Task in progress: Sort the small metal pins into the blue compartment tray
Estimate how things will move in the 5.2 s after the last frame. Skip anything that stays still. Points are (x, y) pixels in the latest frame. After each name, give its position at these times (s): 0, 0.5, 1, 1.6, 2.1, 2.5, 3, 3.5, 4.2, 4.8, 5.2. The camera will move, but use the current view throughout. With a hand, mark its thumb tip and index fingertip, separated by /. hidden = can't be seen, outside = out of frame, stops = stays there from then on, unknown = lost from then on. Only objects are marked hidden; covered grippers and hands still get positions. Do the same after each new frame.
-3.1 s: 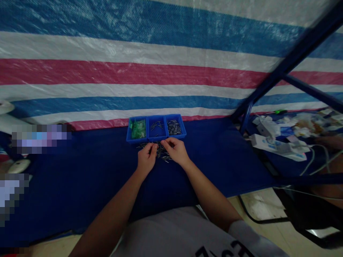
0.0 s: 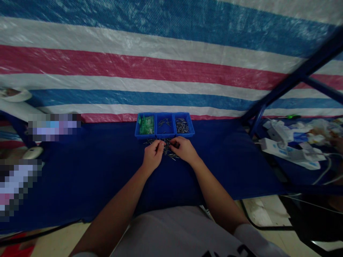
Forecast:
right hand: (171, 146)/(170, 144) (172, 147)/(169, 145) (172, 145)/(168, 146) (168, 142)/(167, 142) (164, 143)/(167, 141) (163, 144)/(168, 141) (164, 143)/(169, 141) (164, 144)/(169, 141) (167, 142)/(167, 141) stops

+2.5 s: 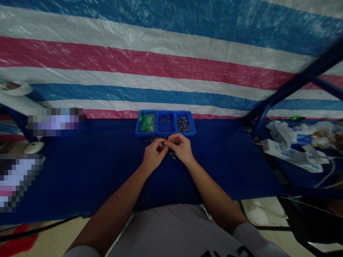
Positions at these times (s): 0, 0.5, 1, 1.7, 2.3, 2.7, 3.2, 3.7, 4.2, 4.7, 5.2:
left hand: (167, 146)/(166, 143) (167, 144)/(167, 144) (165, 144)/(165, 145) (161, 141)/(161, 140) stops

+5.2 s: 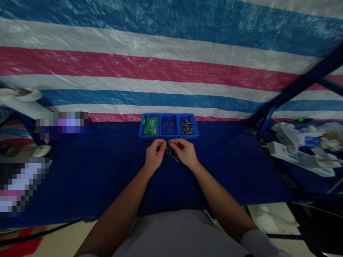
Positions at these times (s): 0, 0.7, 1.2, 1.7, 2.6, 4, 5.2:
left hand: (165, 144)/(165, 143) (164, 143)/(165, 144) (165, 143)/(166, 143) (165, 143)/(165, 146) (166, 143)/(166, 143) (165, 143)/(167, 144) (167, 143)/(166, 150)

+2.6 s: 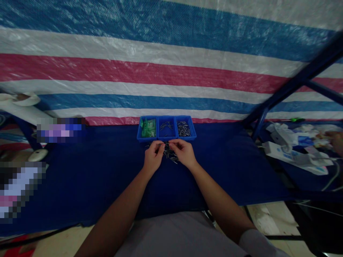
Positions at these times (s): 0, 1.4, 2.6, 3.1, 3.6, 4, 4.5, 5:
left hand: (164, 145)/(164, 145) (163, 145)/(165, 146) (164, 145)/(164, 152) (166, 147)/(167, 144) (167, 147)/(167, 145) (163, 147)/(164, 148) (164, 150)/(166, 150) (162, 149)/(163, 155)
right hand: (170, 144)/(168, 142) (169, 145)/(167, 143) (168, 147)/(165, 144) (170, 144)/(167, 142) (168, 145)/(167, 144) (168, 147)/(167, 147) (168, 148)/(168, 152) (169, 150)/(165, 149)

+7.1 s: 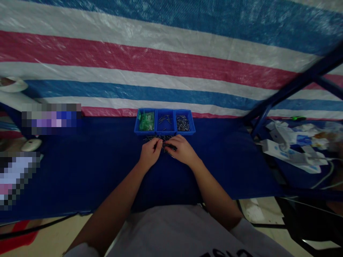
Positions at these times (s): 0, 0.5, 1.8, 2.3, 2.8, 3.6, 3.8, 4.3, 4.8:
left hand: (161, 141)/(162, 145) (163, 143)/(163, 147) (162, 142)/(163, 146) (162, 142)/(163, 138) (162, 141)/(162, 138) stops
right hand: (166, 147)/(164, 144) (166, 148)/(164, 150) (166, 147)/(160, 146) (168, 142)/(166, 137) (165, 142)/(166, 138) (168, 140)/(166, 138) stops

